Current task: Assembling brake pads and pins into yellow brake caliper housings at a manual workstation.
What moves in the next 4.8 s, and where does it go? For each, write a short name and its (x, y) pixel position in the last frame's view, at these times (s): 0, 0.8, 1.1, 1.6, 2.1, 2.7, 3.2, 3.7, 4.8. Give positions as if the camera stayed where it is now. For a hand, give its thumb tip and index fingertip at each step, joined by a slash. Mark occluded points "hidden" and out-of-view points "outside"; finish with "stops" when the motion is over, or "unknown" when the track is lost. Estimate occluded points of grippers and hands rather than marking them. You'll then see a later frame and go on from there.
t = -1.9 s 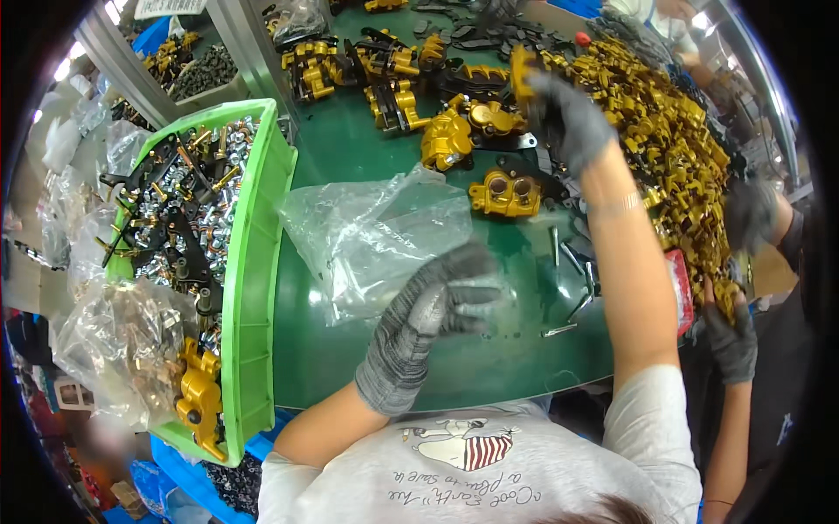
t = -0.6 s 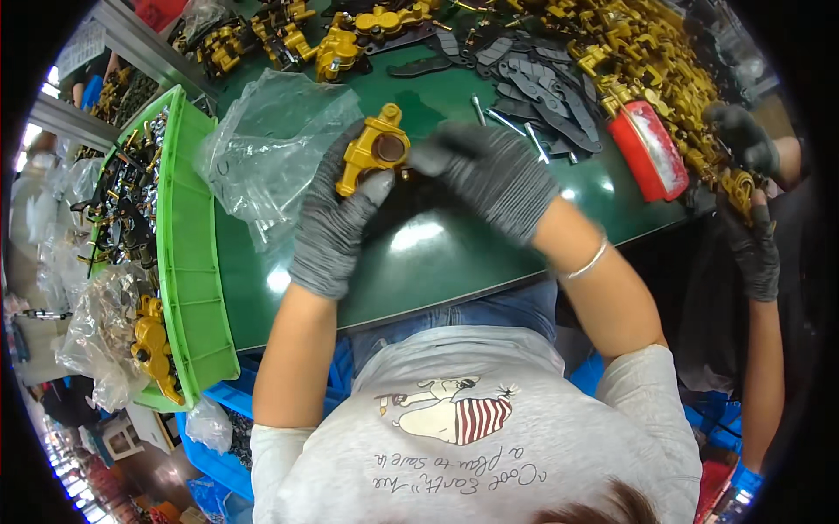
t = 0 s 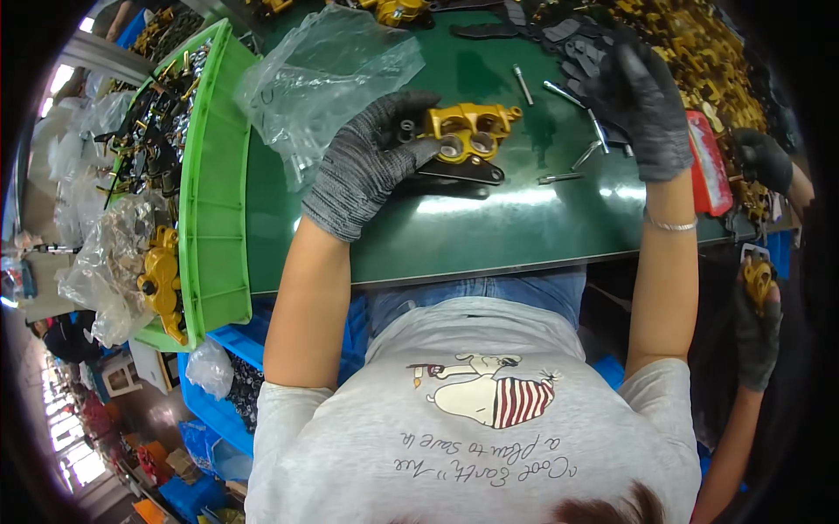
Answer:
yellow brake caliper with black bracket: (465, 136) (491, 172) (495, 169) (498, 166) (503, 167) (472, 149) (486, 160) stops
dark gray grooved brake pad: hidden (522, 211) (506, 204) (490, 184) (496, 178) (476, 163) (485, 176) (488, 179) (493, 171)
long curved gray brake pad: hidden hidden hidden hidden hidden hidden hidden (583, 179) (483, 197)
left hand: (439, 140)/(433, 106) (450, 168)/(473, 132) (466, 205)/(477, 136) (484, 211)/(481, 138) (490, 191)/(480, 137) (463, 172)/(450, 127) (475, 200)/(466, 132) (477, 234)/(470, 135) (473, 240)/(477, 131)
right hand: (622, 60)/(612, 45) (532, 240)/(526, 199) (536, 226)/(527, 195) (527, 194)/(534, 177) (521, 186)/(536, 161) (590, 94)/(590, 69) (599, 78)/(607, 61) (606, 183)/(567, 153) (536, 220)/(527, 178)

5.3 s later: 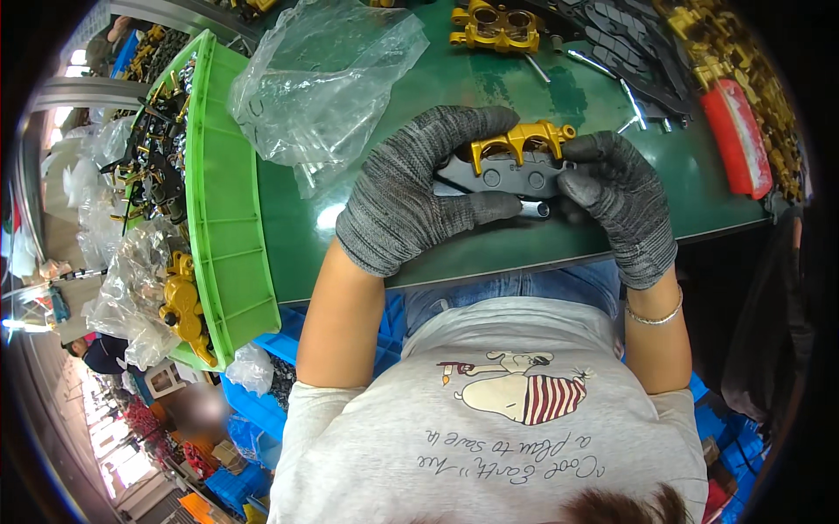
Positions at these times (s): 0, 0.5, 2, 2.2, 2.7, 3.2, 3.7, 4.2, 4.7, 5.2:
yellow brake caliper with black bracket: (515, 152) (514, 149) (478, 198) (482, 212) (494, 231) (498, 242) (498, 243) (506, 249) (499, 189) outside
dark gray grooved brake pad: hidden hidden (481, 170) (484, 181) (495, 198) (490, 201) (494, 199) hidden hidden hidden
long curved gray brake pad: (505, 177) (505, 168) (450, 163) (453, 175) (466, 190) (463, 193) (463, 193) hidden hidden hidden
silver metal pin: (625, 126) (625, 126) (542, 166) (548, 171) (527, 188) (554, 207) (541, 204) (540, 212) (535, 150) hidden
left hand: (506, 217)/(503, 122) (498, 202)/(492, 124) (478, 204)/(444, 122) (474, 218)/(438, 129) (489, 234)/(452, 141) (487, 253)/(453, 140) (476, 250)/(452, 140) (490, 213)/(482, 160) (494, 156)/(467, 110) (453, 130)/(432, 69)
right hand: (566, 181)/(568, 154) (555, 168)/(561, 133) (561, 183)/(565, 162) (567, 187)/(568, 169) (542, 221)/(565, 197) (578, 267)/(593, 220) (556, 251)/(578, 203) (548, 251)/(578, 235) (558, 182)/(542, 162) outside

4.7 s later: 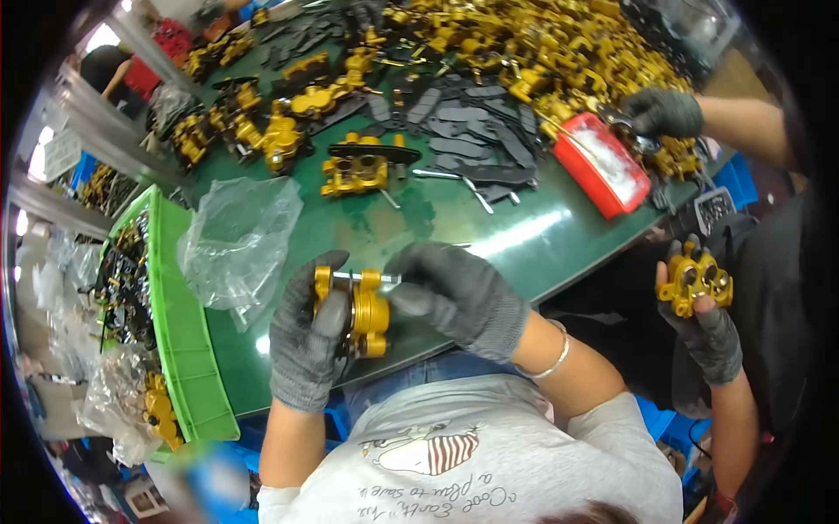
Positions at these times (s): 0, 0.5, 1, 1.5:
yellow brake caliper with black bracket: (357, 310) (333, 81) (310, 52) hidden
left hand: (335, 294)/(331, 255) (313, 279)/(296, 236) (346, 293)/(341, 252) (334, 266)/(323, 234)
right hand: (390, 296)/(391, 280) (325, 70)/(347, 60) (326, 47)/(328, 33) (349, 165)/(338, 136)

